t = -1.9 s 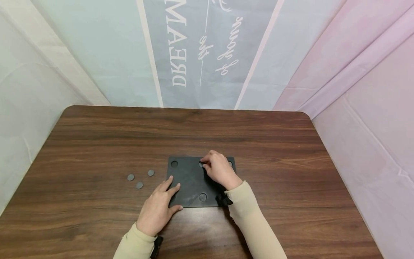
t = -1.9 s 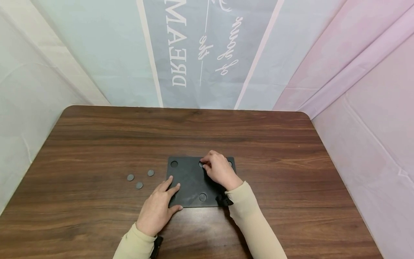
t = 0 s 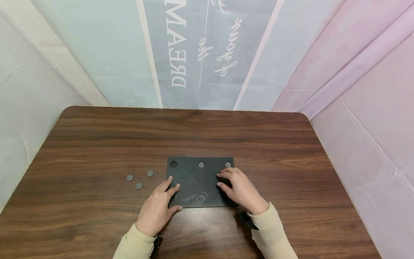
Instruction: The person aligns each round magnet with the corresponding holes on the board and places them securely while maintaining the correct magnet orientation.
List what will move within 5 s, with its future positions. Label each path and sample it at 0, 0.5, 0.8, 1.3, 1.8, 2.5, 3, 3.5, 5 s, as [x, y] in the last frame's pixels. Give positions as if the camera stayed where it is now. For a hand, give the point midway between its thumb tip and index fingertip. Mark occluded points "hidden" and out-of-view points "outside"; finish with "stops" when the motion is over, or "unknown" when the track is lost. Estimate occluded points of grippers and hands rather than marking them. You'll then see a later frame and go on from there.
right hand: [220, 182] [225, 185] [228, 186] [231, 192] [229, 195] stops

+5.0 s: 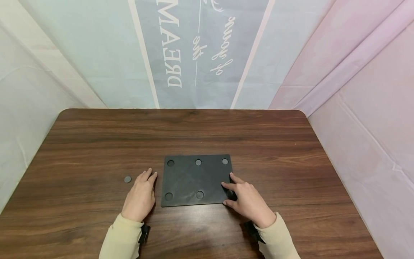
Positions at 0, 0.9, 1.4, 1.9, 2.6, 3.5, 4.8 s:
left hand: [154, 181] [151, 176] [152, 176] [153, 178] [157, 173] [167, 165] [172, 165]

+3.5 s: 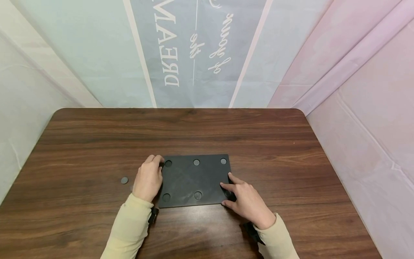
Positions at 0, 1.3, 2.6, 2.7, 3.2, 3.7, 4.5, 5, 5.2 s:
left hand: [164, 165] [170, 165] [170, 163] [170, 163] [171, 166] [170, 167] [150, 181] [140, 189] [138, 190]

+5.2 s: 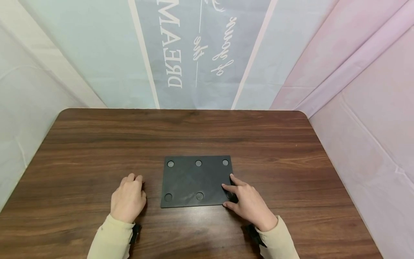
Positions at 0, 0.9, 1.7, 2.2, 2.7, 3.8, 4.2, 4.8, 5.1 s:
left hand: [141, 190] [137, 190] [144, 189] [153, 187] [159, 189] [171, 198] stops

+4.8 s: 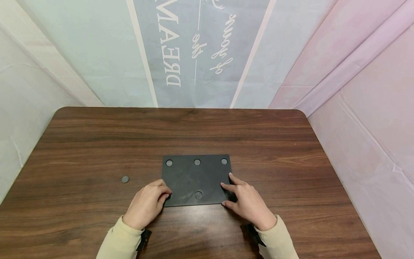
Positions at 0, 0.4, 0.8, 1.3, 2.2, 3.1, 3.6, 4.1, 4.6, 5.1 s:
left hand: [171, 198] [170, 199] [171, 200] [171, 200] [160, 190] [143, 183] [134, 180] [130, 179] stops

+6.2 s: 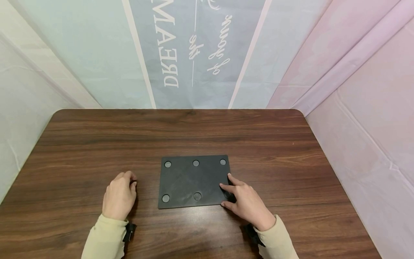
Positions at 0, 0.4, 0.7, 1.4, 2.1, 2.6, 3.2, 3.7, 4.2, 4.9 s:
left hand: [135, 183] [141, 184] [149, 184] [164, 188] [176, 192] [183, 195] [190, 197] [196, 197] [200, 198] [200, 197]

